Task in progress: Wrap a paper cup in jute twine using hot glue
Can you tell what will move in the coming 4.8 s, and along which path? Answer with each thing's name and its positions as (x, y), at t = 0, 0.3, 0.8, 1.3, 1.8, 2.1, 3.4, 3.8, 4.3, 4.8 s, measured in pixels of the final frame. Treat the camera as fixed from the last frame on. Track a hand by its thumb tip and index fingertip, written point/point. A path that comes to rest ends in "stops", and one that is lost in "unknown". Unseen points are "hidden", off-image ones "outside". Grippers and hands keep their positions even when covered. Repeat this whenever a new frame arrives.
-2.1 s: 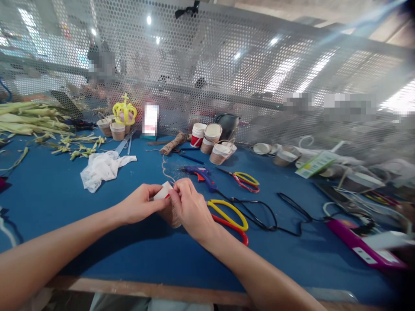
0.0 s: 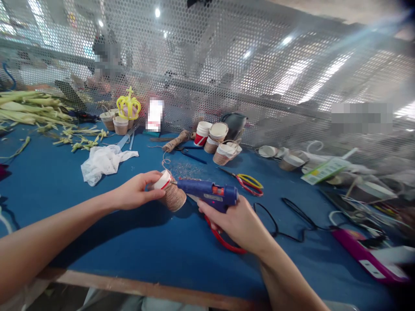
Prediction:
twine-wrapped paper cup: (171, 192) (171, 189) (169, 186) (171, 186) (172, 187) (173, 188) (173, 190) (173, 188) (175, 190) (169, 179)
blue hot glue gun: (211, 194) (210, 196) (206, 202) (214, 196) (215, 197) (217, 196) (214, 197) (215, 196) (220, 188) (220, 164)
left hand: (167, 192)/(172, 191) (167, 191)/(176, 189) (165, 190)/(173, 189) (165, 190)/(175, 184) (165, 191)/(176, 185) (165, 191)/(176, 187) (167, 191)/(176, 189) (165, 191)/(174, 189) (166, 192)/(176, 188) (162, 181)/(163, 184)
right hand: (197, 202)/(206, 212) (197, 205)/(206, 213) (197, 205)/(204, 214) (202, 204)/(204, 207) (205, 203)/(210, 214) (207, 200)/(216, 214) (204, 204)/(212, 215) (201, 205)/(214, 217) (207, 196)/(221, 211) (215, 172)/(216, 176)

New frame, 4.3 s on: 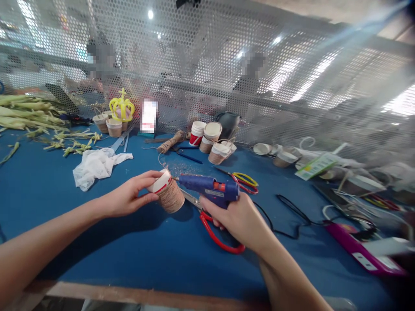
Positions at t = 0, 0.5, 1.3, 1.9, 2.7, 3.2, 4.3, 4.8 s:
twine-wrapped paper cup: (168, 192) (162, 181) (172, 198) (171, 202) (173, 205) (173, 205) (173, 205) (169, 181)
blue hot glue gun: (211, 188) (212, 164) (200, 173) stops
left hand: (159, 195)/(169, 191) (155, 184)/(156, 186) (160, 205)/(165, 206) (161, 201)/(168, 196) (162, 205)/(166, 207) (161, 206)/(167, 206) (161, 207)/(166, 209) (159, 196)/(163, 183)
right hand: (200, 197)/(214, 212) (208, 172)/(210, 176) (177, 157)/(161, 173) (188, 164)/(187, 171) (183, 168)/(181, 178) (177, 172)/(178, 182) (173, 174)/(179, 186) (164, 195)/(169, 171)

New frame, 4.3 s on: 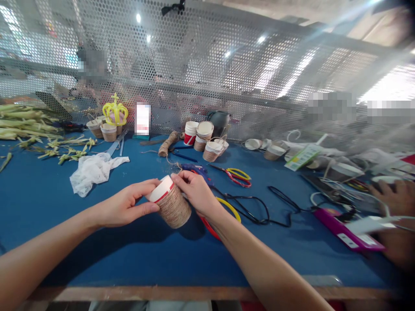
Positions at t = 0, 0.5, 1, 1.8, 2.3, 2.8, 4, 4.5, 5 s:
twine-wrapped paper cup: (171, 203) (165, 180) (161, 184) (162, 184) (160, 185) (170, 206) (166, 192) (164, 189) (160, 187)
left hand: (159, 205)/(164, 207) (157, 196)/(160, 183) (159, 194)/(162, 191) (160, 192)/(158, 188) (159, 194)/(161, 188) (163, 217)/(168, 214) (162, 201)/(167, 197) (159, 198)/(165, 193) (157, 196)/(162, 189)
right hand: (169, 174)/(175, 185) (161, 194)/(165, 172) (159, 200)/(161, 173) (156, 199)/(162, 176) (158, 199)/(161, 174) (179, 163)/(163, 171) (166, 196)/(164, 175) (196, 172)/(198, 170) (189, 180)/(191, 182)

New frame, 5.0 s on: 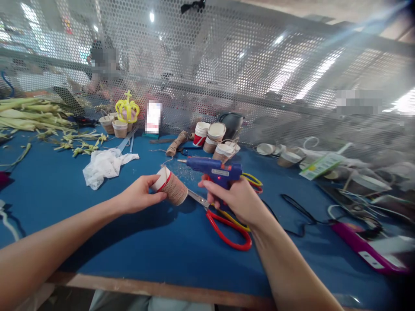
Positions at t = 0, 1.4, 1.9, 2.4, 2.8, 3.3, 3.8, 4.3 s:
blue hot glue gun: (215, 170) (203, 190) stops
left hand: (168, 195)/(173, 188) (167, 194)/(172, 182) stops
right hand: (203, 181)/(204, 184) (195, 197)/(203, 206) (195, 198)/(201, 206) (196, 196)/(202, 204) (196, 197)/(204, 207) (197, 198)/(199, 204) (197, 196)/(203, 206) (196, 198)/(205, 209)

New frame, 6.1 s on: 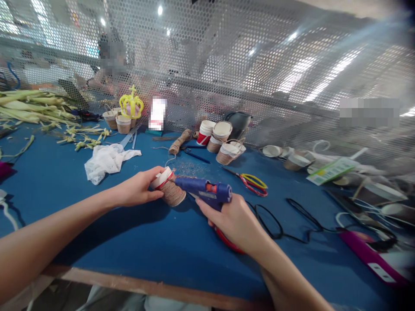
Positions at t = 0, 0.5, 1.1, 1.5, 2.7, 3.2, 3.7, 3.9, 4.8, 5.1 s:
twine-wrapped paper cup: (169, 187) (169, 187) (169, 184) (178, 193) (178, 200) (177, 198) (179, 200) (179, 200) (175, 185) (176, 184)
blue hot glue gun: (207, 190) (217, 176) (210, 170) stops
left hand: (163, 193)/(171, 179) (162, 193)/(169, 181) (162, 188)/(166, 182) (169, 200)/(172, 194) (170, 204)/(174, 197) (170, 202)/(174, 195) (170, 204)/(175, 197) (171, 205)/(175, 197) (172, 194)/(173, 182) (173, 196)/(175, 183)
right hand: (197, 199)/(205, 210) (207, 185)/(216, 193) (208, 169)/(215, 177) (188, 161)/(170, 180) (198, 173)/(204, 172) (198, 173)/(204, 172) (194, 174)/(200, 173) (191, 175)/(198, 174) (179, 184)/(173, 177) (170, 195)/(180, 167)

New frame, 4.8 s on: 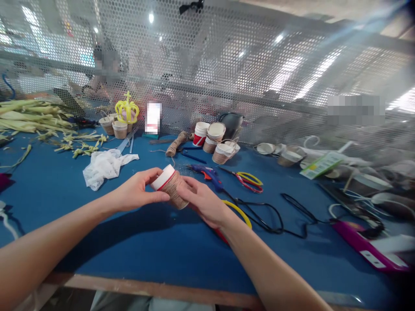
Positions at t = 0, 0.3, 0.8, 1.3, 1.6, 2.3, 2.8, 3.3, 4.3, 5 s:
twine-wrapped paper cup: (172, 187) (173, 185) (171, 187) (172, 187) (172, 195) (175, 201) (183, 218) (182, 207) (187, 228) (179, 198)
left hand: (170, 195)/(171, 184) (171, 197)/(172, 184) (153, 161)/(145, 171) (170, 195)/(171, 185) (172, 203)/(174, 198) (174, 207)/(176, 202) (174, 225)/(179, 222) (176, 214)/(182, 208) (178, 236)/(183, 234) (175, 208)/(182, 200)
right hand: (176, 186)/(171, 179) (168, 197)/(176, 168) (168, 201)/(173, 172) (167, 200)/(172, 172) (176, 189)/(170, 172) (188, 174)/(178, 168) (178, 179)/(168, 180) (187, 169)/(181, 175) (127, 172)/(129, 183) (207, 175)/(209, 172)

